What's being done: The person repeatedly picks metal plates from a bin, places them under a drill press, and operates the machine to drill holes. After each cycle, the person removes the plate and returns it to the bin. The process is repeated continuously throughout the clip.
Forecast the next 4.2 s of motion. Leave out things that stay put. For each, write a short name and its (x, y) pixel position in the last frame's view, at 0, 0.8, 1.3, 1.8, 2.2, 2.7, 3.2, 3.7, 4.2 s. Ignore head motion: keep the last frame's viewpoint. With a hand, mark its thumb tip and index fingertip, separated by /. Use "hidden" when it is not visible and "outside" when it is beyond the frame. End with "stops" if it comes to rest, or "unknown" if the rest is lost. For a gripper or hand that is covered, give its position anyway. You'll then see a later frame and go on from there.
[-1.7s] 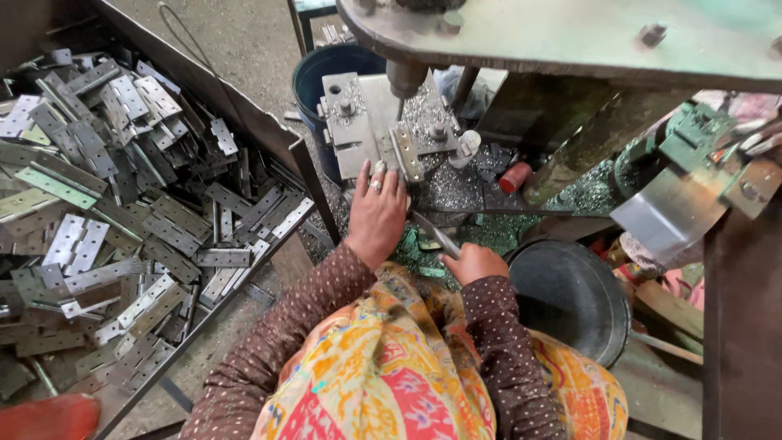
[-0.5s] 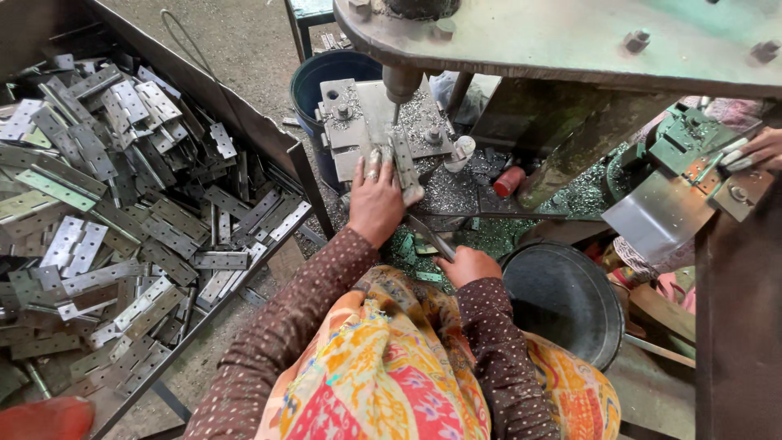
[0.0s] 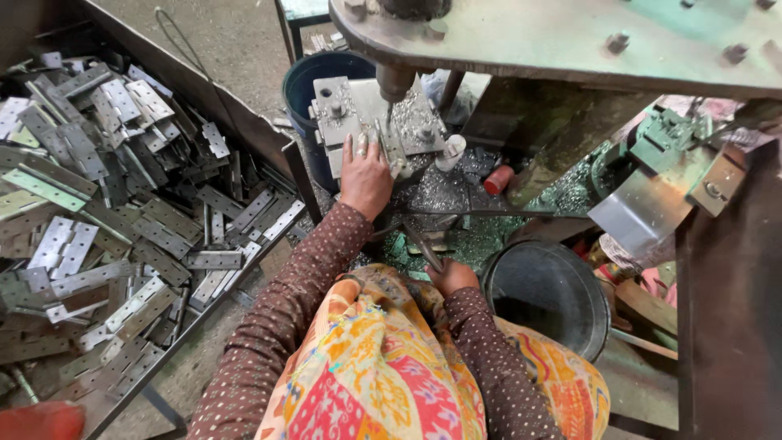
steel hinge plate: (380, 144) (374, 148) (374, 130) (372, 120) (371, 117) (369, 108) stops
left hand: (384, 170)/(377, 156) (375, 175)/(371, 173) (377, 165)/(371, 160) (376, 154)/(374, 156) (378, 152)/(372, 159) (374, 201)/(361, 185) (188, 238)/(145, 219) (183, 236)/(165, 237) (294, 149)/(286, 149)
right hand: (427, 271)/(442, 275) (426, 270)/(441, 273) (426, 274)/(442, 277) (430, 269)/(445, 273) (431, 268)/(447, 272) (437, 263)/(460, 267) (439, 258)/(463, 266) (437, 259)/(460, 268) (431, 264)/(452, 268)

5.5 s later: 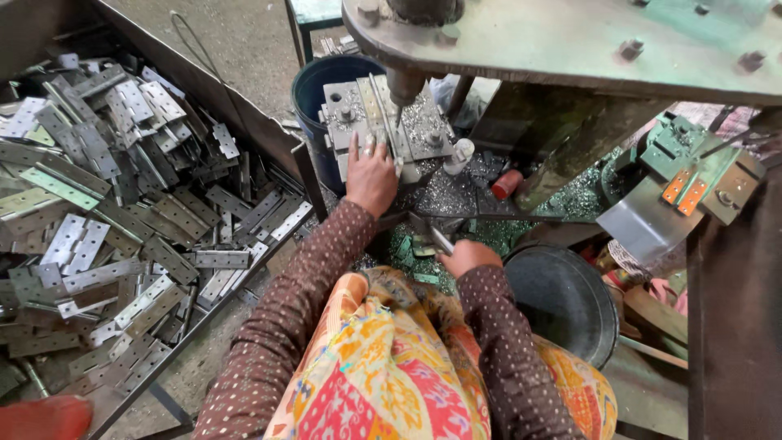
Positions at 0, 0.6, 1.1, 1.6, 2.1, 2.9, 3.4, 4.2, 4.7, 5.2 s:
steel hinge plate: (385, 142) (383, 136) (379, 127) (378, 124) (381, 113) (398, 168) (394, 156) (386, 149) stops
left hand: (388, 169)/(383, 164) (383, 166)/(378, 167) (387, 160)/(380, 154) (382, 161)/(378, 167) (383, 143)/(384, 142) (396, 193)/(395, 184) (384, 171)/(385, 145) (400, 170)/(382, 146) (391, 178)/(382, 161) (392, 179)/(385, 158)
right hand: (440, 263)/(457, 262) (439, 263)/(455, 267) (435, 268)/(449, 269) (430, 271)/(447, 277) (434, 270)/(450, 274) (436, 261)/(459, 266) (435, 258)/(457, 264) (435, 262)/(456, 268) (438, 263)/(452, 265) (430, 272)/(447, 276)

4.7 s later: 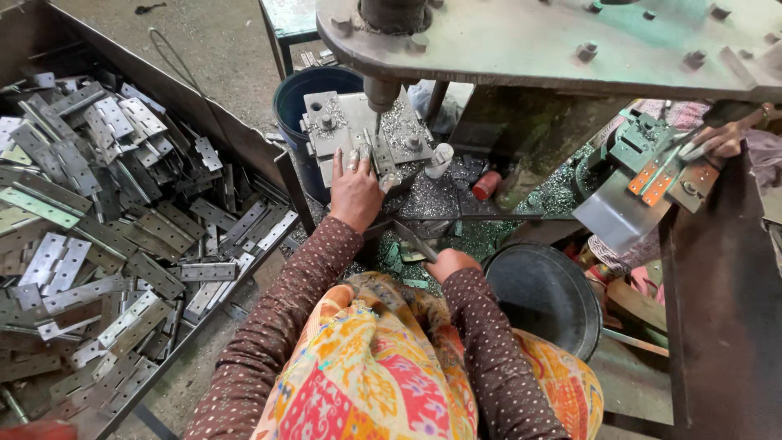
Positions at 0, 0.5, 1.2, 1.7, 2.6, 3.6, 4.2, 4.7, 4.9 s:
steel hinge plate: (371, 154) (373, 152) (370, 145) (362, 131) (358, 110) stops
steel hinge plate: hidden hidden hidden hidden hidden (265, 168) (375, 169) (371, 154) (370, 151)
left hand: (376, 182)/(367, 166) (376, 183)/(369, 162) (377, 170)/(365, 169) (369, 172)/(362, 172) (276, 206)/(257, 190) (262, 187)/(243, 161) (385, 204)/(375, 178) (375, 179)/(370, 152) (377, 173)/(370, 148)

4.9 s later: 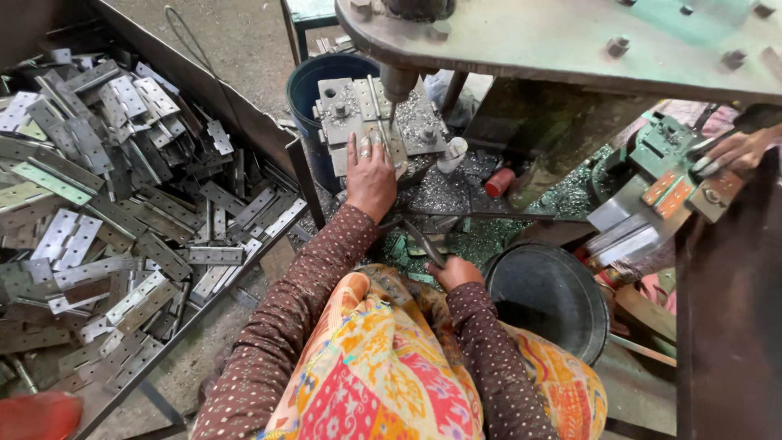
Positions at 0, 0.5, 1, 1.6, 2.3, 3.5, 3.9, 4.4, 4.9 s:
steel hinge plate: (382, 143) (386, 136) (382, 130) (381, 118) (379, 114) (363, 148) (385, 159) (386, 140) (388, 140)
left hand: (389, 166)/(382, 140) (385, 169)/(382, 150) (386, 160)/(382, 149) (380, 143)/(378, 140) (380, 135)/(376, 144) (352, 159)/(346, 128) (390, 188)/(382, 167) (396, 161)/(382, 151) (386, 169)/(382, 155)

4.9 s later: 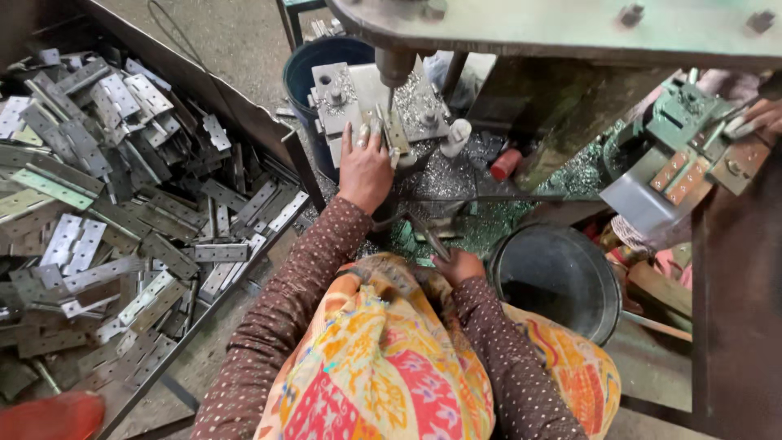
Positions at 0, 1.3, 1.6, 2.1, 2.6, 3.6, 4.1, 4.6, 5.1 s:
steel hinge plate: (384, 133) (372, 118) (374, 105) (361, 94) stops
steel hinge plate: hidden hidden hidden hidden (201, 223) (259, 132) (356, 159) (377, 137) (373, 126)
left hand: (383, 163)/(378, 149) (383, 155)/(373, 152) (382, 139)/(377, 141) (322, 212)/(309, 199) (218, 229)/(209, 216) (263, 152)/(249, 150) (394, 192)/(363, 154) (383, 163)/(375, 144) (384, 153)/(373, 152)
right hand: (429, 262)/(445, 266) (430, 264)/(444, 266) (440, 256)/(457, 260) (439, 251)/(464, 258) (440, 250)/(465, 260) (432, 257)/(453, 263) (431, 255)/(452, 258) (435, 257)/(449, 257) (439, 254)/(455, 254)

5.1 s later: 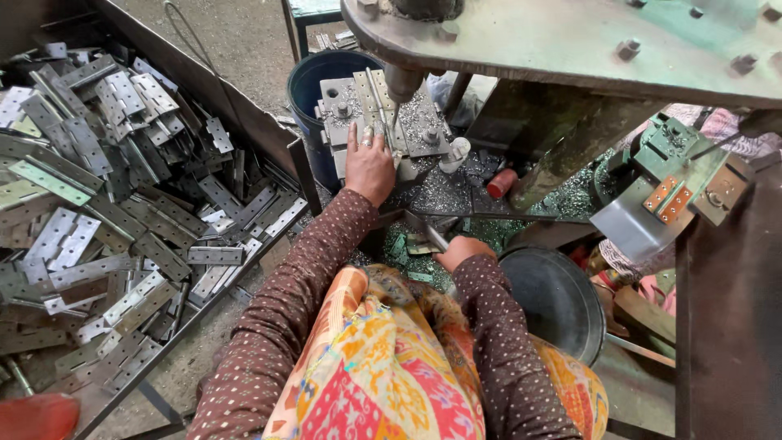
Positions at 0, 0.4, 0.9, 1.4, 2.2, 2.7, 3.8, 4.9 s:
steel hinge plate: (382, 133) (383, 134) (376, 169) (384, 132) (380, 120) (379, 110) (394, 149) (388, 174)
left hand: (392, 160)/(381, 159) (393, 161)/(382, 152) (391, 188)/(399, 187) (397, 183)/(390, 148) (381, 156)/(378, 146) (383, 145)/(378, 142) (399, 165)/(397, 161) (384, 192)/(379, 174)

